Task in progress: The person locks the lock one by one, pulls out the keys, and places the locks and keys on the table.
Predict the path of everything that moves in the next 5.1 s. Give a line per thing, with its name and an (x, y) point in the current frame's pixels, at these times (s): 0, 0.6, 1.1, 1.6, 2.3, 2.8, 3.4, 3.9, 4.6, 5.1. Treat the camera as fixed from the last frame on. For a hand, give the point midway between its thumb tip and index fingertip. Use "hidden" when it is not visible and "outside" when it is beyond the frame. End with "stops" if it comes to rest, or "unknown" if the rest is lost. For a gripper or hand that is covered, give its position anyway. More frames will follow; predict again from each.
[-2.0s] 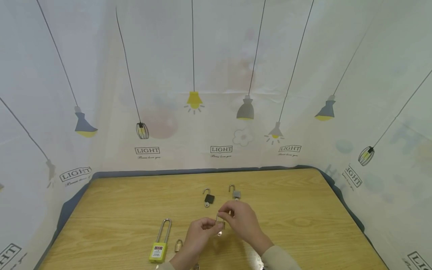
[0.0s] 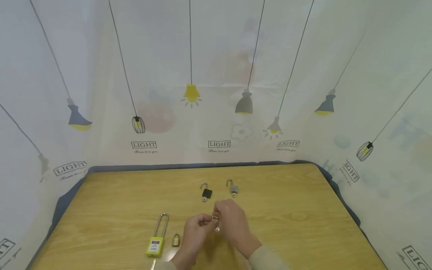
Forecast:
left hand: (218, 216) (220, 215) (218, 214) (214, 211) stops
right hand: (216, 211) (217, 208) (217, 207) (223, 218) (216, 220) stops

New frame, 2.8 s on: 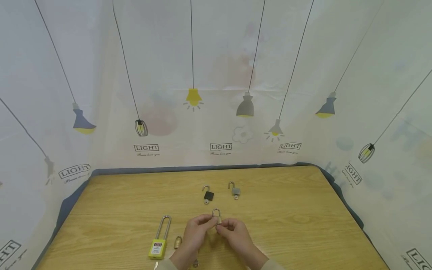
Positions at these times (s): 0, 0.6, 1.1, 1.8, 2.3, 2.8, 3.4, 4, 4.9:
brass padlock: (217, 218) (216, 217) (216, 216) (217, 217) (217, 218) (214, 213) (212, 214) (212, 221) (213, 234)
small silver key for brass padlock: (218, 226) (218, 225) (217, 224) (217, 225) (218, 226) (216, 231) (218, 230) (222, 231) (225, 231)
left hand: (217, 212) (216, 211) (216, 210) (216, 211) (217, 212) (215, 208) (213, 209) (212, 219) (215, 231)
right hand: (217, 222) (217, 220) (217, 220) (218, 222) (218, 222) (217, 229) (218, 228) (222, 229) (225, 229)

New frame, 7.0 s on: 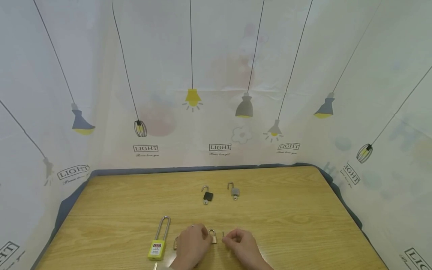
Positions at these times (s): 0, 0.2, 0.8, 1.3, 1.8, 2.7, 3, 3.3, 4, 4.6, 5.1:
small silver key for brass padlock: (223, 236) (222, 238) (215, 252) (214, 251) (214, 251) (213, 253) stops
left hand: (210, 231) (207, 225) (190, 219) (188, 219) (188, 220) (188, 218) (188, 212) (193, 203) (206, 198) (210, 198) (210, 197)
right hand: (224, 234) (223, 236) (219, 250) (217, 250) (217, 249) (217, 247) (223, 237) (233, 226) (243, 217) stops

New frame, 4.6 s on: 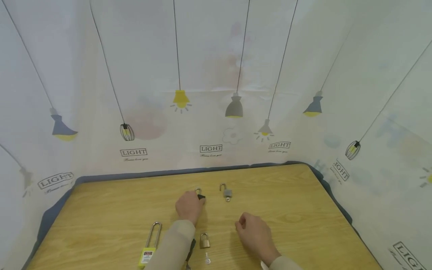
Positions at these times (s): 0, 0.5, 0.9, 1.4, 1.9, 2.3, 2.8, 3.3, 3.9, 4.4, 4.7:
black padlock: (201, 197) (201, 197) (201, 199) (200, 197) (205, 205) (214, 214) (219, 221) (220, 224) stops
left hand: (203, 201) (203, 199) (202, 197) (201, 195) (206, 202) (214, 210) (219, 216) (220, 219) (219, 220) (219, 220) (222, 222)
right hand: (237, 221) (235, 222) (235, 222) (233, 221) (233, 217) (235, 204) (223, 199) (220, 204) (220, 206) stops

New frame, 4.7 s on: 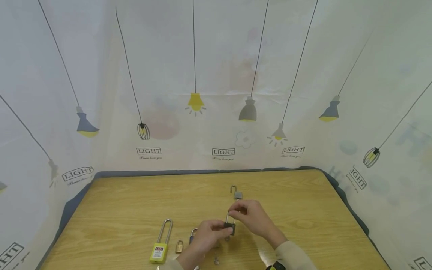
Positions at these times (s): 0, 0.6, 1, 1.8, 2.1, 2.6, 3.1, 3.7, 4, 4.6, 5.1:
right hand: (229, 208) (230, 211) (232, 215) (230, 215) (236, 214) (233, 231) (231, 230) (230, 231) (231, 231) (231, 232) (232, 236)

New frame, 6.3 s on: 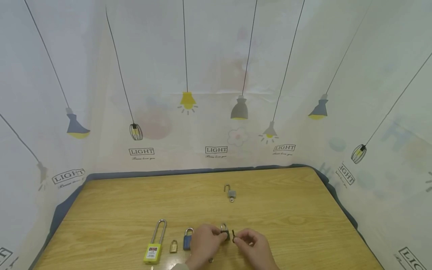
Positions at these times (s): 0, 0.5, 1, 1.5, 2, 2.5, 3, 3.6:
silver key for black padlock: (234, 235) (235, 236) (235, 236) (235, 241) (232, 251) (227, 253) stops
left hand: (226, 229) (226, 231) (225, 233) (224, 234) (222, 230) (212, 227) stops
right hand: (234, 232) (234, 231) (235, 233) (235, 238) (233, 248) (229, 251) (229, 251) (232, 244)

